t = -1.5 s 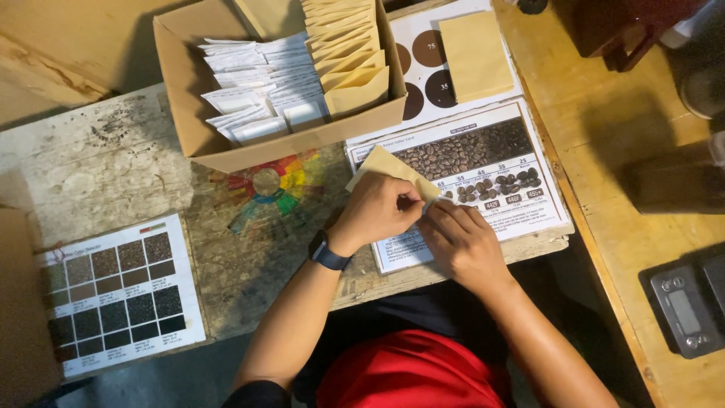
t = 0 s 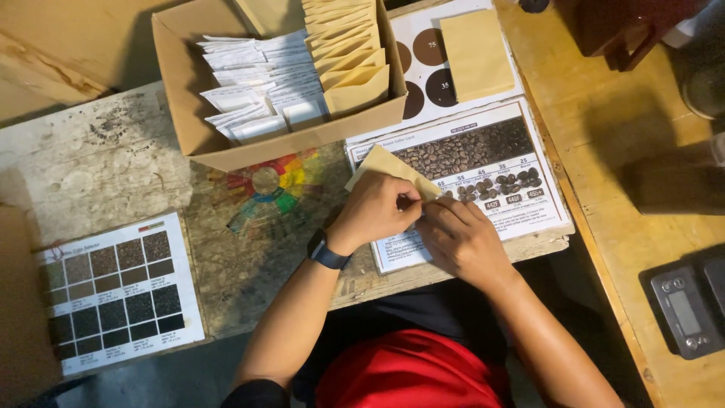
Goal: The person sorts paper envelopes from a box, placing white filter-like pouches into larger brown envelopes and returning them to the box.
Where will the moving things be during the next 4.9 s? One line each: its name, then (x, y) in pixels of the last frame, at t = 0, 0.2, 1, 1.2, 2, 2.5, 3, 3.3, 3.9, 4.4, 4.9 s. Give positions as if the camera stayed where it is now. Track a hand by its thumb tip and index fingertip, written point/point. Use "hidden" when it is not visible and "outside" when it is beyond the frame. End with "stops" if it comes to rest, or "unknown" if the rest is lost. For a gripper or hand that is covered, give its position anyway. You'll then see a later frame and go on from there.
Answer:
brown paper envelope: (392, 176) (393, 176) (392, 178) (392, 179) (393, 179) (393, 179) (394, 178) (397, 182) (411, 188) stops
white filter pouch: hidden hidden (428, 210) (423, 210) (428, 209) (428, 208) (426, 209) (439, 211) (464, 215) (470, 211) (472, 213)
left hand: (425, 203)/(421, 204) (426, 204)/(420, 205) (386, 177)/(377, 164) (391, 185)/(381, 163) (388, 193)/(381, 170) (387, 193)/(380, 173) (388, 192)/(380, 172) (392, 177)/(384, 167) (408, 186)/(401, 171) (408, 190)/(402, 177) (410, 190)/(405, 172)
right hand: (423, 225)/(423, 229) (422, 221)/(424, 230) (430, 229)/(424, 213) (425, 228)/(417, 216) (424, 222)/(417, 217) (426, 224)/(408, 213) (417, 217)/(413, 210) (426, 218)/(411, 212) (459, 221)/(459, 192) (450, 219)/(456, 202) (447, 215)/(460, 201)

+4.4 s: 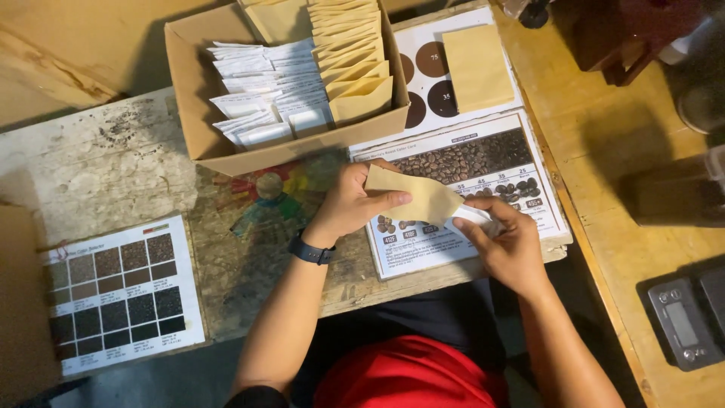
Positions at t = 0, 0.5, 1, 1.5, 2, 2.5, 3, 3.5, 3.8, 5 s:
brown paper envelope: (413, 195) (414, 195) (394, 180) (369, 174) (369, 175) (364, 168) (367, 164) (379, 157) (360, 155) (386, 171)
white filter pouch: (470, 219) (472, 221) (441, 229) (414, 220) (413, 218) (412, 220) (403, 219) (411, 216) (404, 216) (433, 213)
left hand: (410, 197)/(404, 185) (412, 197)/(407, 180) (402, 226)/(417, 147) (382, 187)/(397, 137) (379, 186)/(391, 137) (373, 190)/(392, 132) (389, 193)/(396, 138) (389, 213)/(398, 205) (386, 204)/(399, 137) (415, 219)/(432, 223)
right hand: (451, 226)/(457, 210) (447, 222)/(460, 209) (427, 221)/(439, 203) (399, 207)/(421, 192) (408, 211)/(428, 189) (405, 215)/(428, 187) (392, 217)/(414, 191) (402, 210)/(427, 183) (396, 215)/(418, 186) (421, 201)/(418, 189)

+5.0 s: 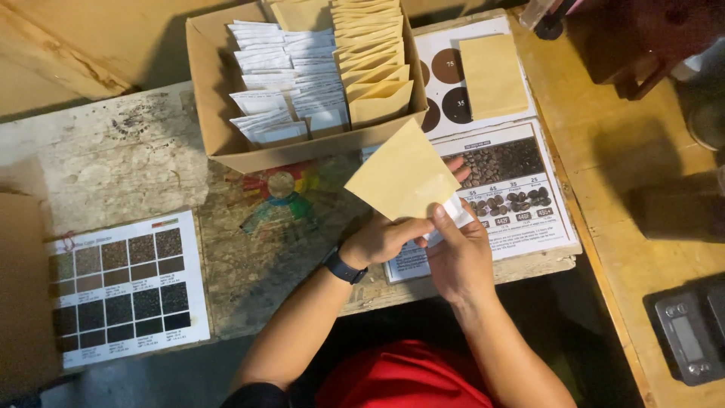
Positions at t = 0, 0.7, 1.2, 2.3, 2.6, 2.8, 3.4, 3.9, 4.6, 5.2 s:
brown paper envelope: (403, 173) (390, 172) (386, 164) (392, 176) (392, 184) (391, 181) (395, 185) (403, 193) (402, 195) (410, 201)
white filter pouch: (449, 216) (423, 226) (422, 219) (430, 224) (428, 228) (431, 228) hidden hidden hidden hidden
left hand: (430, 222)/(446, 226) (413, 212)/(431, 143) (413, 213)/(434, 144) (420, 224)/(454, 161) (406, 213)/(435, 146) (410, 213)/(443, 151) (412, 221)/(447, 157) (422, 231)/(458, 170) (410, 217)/(449, 161) (422, 227)/(463, 177)
right hand: (438, 205)/(435, 192) (410, 227)/(412, 212) (419, 220)/(420, 217) (427, 224)/(418, 213) (424, 233)/(413, 219) (423, 233)/(416, 218) (424, 228)/(415, 217) (421, 232)/(412, 236) (413, 237)/(409, 237) (423, 232)/(427, 231)

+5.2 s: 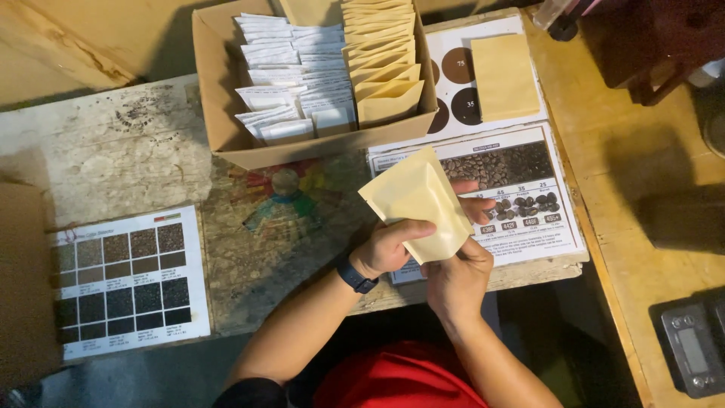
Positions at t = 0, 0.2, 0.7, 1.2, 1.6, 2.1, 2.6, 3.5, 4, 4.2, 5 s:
brown paper envelope: (418, 205) (416, 205) (422, 208) (413, 191) (441, 186) (448, 180) (394, 102) (232, 19) (206, 17) (216, 4) (232, 0)
left hand: (432, 233)/(475, 183) (431, 233)/(475, 182) (439, 239)/(480, 191) (432, 211)/(454, 162) (448, 219)/(448, 177) (430, 198)/(423, 173) (302, 135)/(298, 110) (227, 14)/(226, 22) outside outside (226, 7)/outside
right hand: (430, 236)/(433, 235) (419, 244)/(426, 240) (425, 250)/(430, 245) (463, 238)/(447, 230) (452, 221)/(458, 215) (467, 194)/(470, 191) (408, 118)/(420, 102) (264, 20)/(265, 9) (259, 15)/outside (274, 11)/(286, 6) outside

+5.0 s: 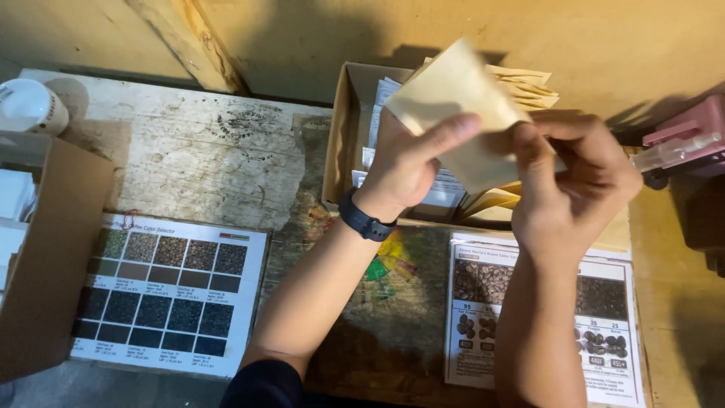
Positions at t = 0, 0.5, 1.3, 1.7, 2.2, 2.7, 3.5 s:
brown paper envelope: (467, 116) (479, 89) (503, 102) (496, 91) (427, 55) (404, 52) (384, 71)
left hand: (473, 129)/(470, 81) (491, 138)/(488, 98) (472, 156)/(468, 138) (380, 111)/(383, 102) (370, 119)/(387, 83) (375, 133)/(381, 103) (370, 130)/(383, 101)
right hand: (525, 130)/(524, 133) (525, 121)/(533, 119) (507, 131)/(519, 129) (489, 122)/(509, 128) (463, 75)/(480, 89) (431, 66)/(458, 67) (409, 76)/(418, 67)

